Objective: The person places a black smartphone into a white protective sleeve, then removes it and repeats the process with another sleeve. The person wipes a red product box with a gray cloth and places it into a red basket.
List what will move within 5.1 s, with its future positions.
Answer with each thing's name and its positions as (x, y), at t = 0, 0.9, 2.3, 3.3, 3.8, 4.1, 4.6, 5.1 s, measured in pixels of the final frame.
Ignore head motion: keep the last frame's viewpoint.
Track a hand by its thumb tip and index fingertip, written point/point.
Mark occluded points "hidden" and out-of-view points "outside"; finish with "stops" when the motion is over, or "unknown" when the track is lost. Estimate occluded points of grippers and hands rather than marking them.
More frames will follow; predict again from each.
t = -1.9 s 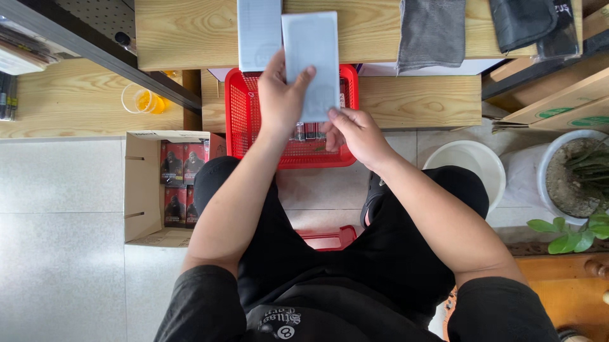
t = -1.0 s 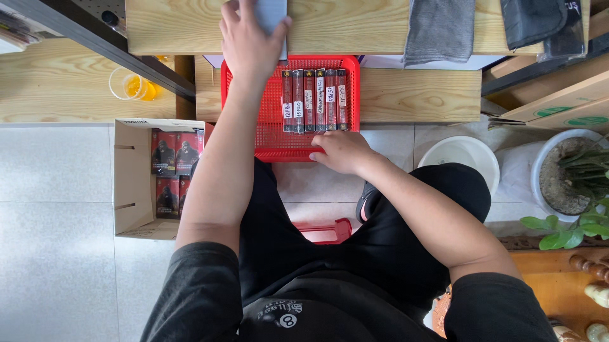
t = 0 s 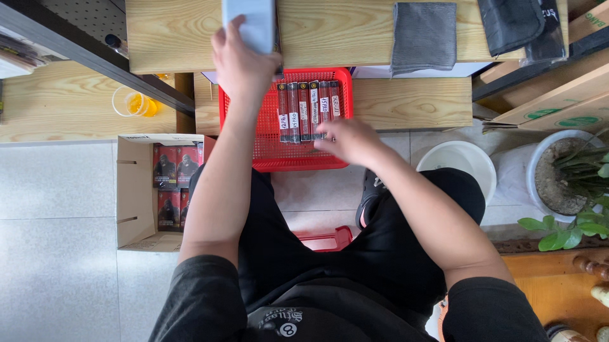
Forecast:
stack of white protective sleeves: (250, 25) (343, 11) (302, 80) (316, 71) (316, 65) (318, 61) stops
left hand: (272, 64)/(240, 21) (339, 53)/(312, 8) (307, 91)/(316, 60) (311, 78)/(312, 68) (289, 75)/(303, 69) (300, 63)/(302, 60) (282, 66)/(294, 64) (287, 56)/(298, 64)
right hand: (314, 143)/(317, 134) (350, 26)/(351, 9) (316, 119)/(312, 134) (324, 108)/(313, 123) (329, 104)/(317, 120) (333, 101)/(319, 118) (336, 98)/(321, 114) (338, 95)/(324, 111)

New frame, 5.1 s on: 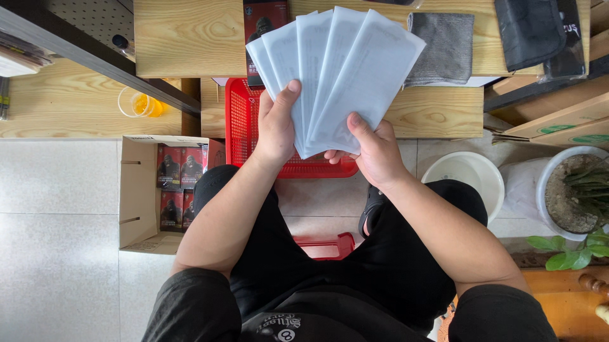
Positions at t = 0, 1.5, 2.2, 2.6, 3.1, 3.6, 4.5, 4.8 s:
stack of white protective sleeves: (334, 80) (341, 70) (364, 63) (328, 76) (357, 39) (334, 38) (370, 77) (380, 79)
red and black product box with gorilla picture: (265, 27) (265, 27) (265, 27) (265, 27) (265, 27) (265, 27) (288, 58) (343, 103)
left hand: (299, 74)/(310, 81) (293, 68)/(301, 65) (286, 73)/(306, 58) (332, 90)/(319, 66) (352, 55)/(342, 23) (368, 65)/(304, 14) (303, 96)/(273, 46) (353, 162)/(329, 89)
right hand: (350, 113)/(335, 128) (365, 103)/(347, 115) (362, 111)/(369, 118) (337, 106)/(358, 86) (347, 57)/(361, 32) (347, 70)/(352, 63) (358, 85)/(358, 78) (362, 81)/(368, 84)

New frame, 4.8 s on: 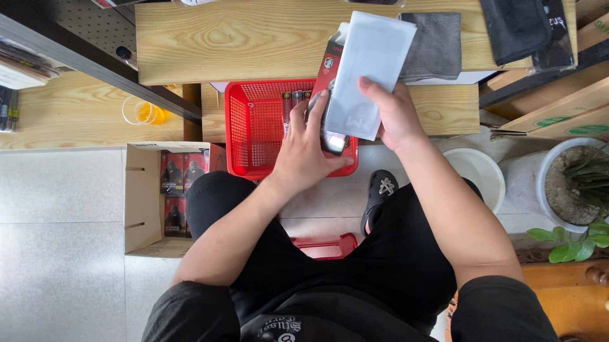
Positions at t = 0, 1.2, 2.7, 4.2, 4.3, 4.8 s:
stack of white protective sleeves: (369, 75) (385, 81) (369, 108) (336, 106) stops
red and black product box with gorilla picture: (326, 90) (310, 109) (318, 123) (327, 121) (328, 124) (328, 127)
left hand: (348, 158)/(321, 87) (305, 120)/(306, 98) (322, 129)/(319, 104) (319, 124)/(306, 103) (319, 124)/(305, 101) (311, 117)/(301, 95)
right hand: (351, 78)/(358, 81) (371, 101)/(359, 69) (339, 127)/(358, 106) (344, 119)/(344, 94) (344, 120)/(343, 101) (342, 115)/(352, 83)

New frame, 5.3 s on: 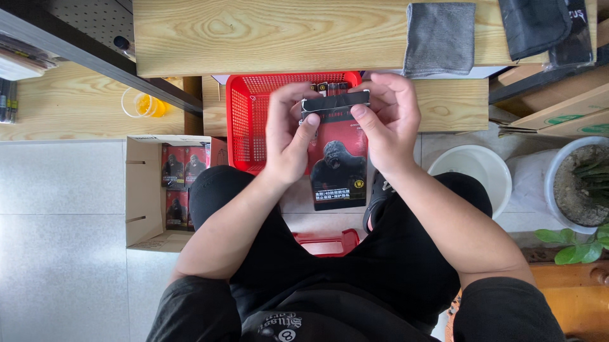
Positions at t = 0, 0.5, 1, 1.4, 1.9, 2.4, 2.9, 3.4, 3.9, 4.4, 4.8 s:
red and black product box with gorilla picture: (337, 155) (335, 161) (335, 157) (336, 126) (295, 119) (290, 115) (327, 178) (295, 106) (301, 97) (316, 171) (330, 158)
gray cloth: (440, 39) (440, 39) (440, 39) (440, 39) (441, 40) (391, 79) (326, 115) (297, 155) (299, 144) (319, 116) (368, 105)
left hand: (310, 113)/(302, 89) (316, 110)/(332, 110) (319, 103)/(331, 107) (353, 135)/(324, 72) (262, 81)/(295, 79) (254, 78)/(294, 69) (323, 117)/(335, 80) (262, 89)/(289, 57) (270, 88)/(294, 60) (292, 90)/(328, 82) (341, 141)/(343, 91)
right hand: (355, 105)/(374, 78) (362, 110)/(348, 112) (350, 112)/(347, 111) (377, 74)/(373, 68) (441, 52)/(437, 66) (370, 100)/(383, 88) (325, 160)/(329, 96) (294, 197)/(286, 150) (295, 190)/(287, 143) (310, 162)/(306, 111) (376, 124)/(345, 95)

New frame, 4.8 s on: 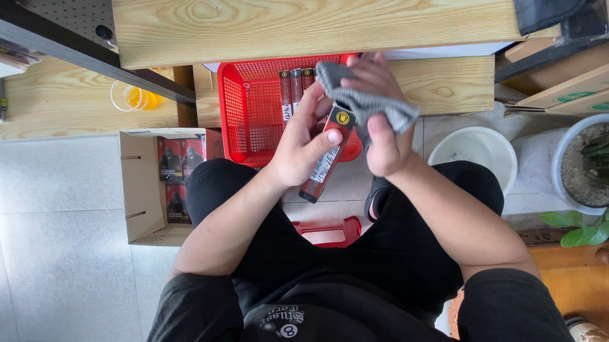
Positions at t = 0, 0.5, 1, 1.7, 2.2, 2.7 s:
red and black product box with gorilla picture: (327, 152) (328, 154) (336, 146) (334, 148) (315, 169) (257, 85)
gray cloth: (365, 97) (367, 105) (381, 96) (379, 93) (332, 100) (288, 160)
left hand: (337, 134)/(339, 78) (337, 154)/(316, 68) (338, 167)/(318, 71) (335, 156)/(334, 117) (299, 93)/(318, 71) (205, 57)/(237, 28)
right hand: (375, 115)/(341, 84) (374, 137)/(349, 85) (387, 105)/(354, 72) (380, 100)/(347, 76) (315, 161)/(306, 104) (279, 215)/(259, 171)

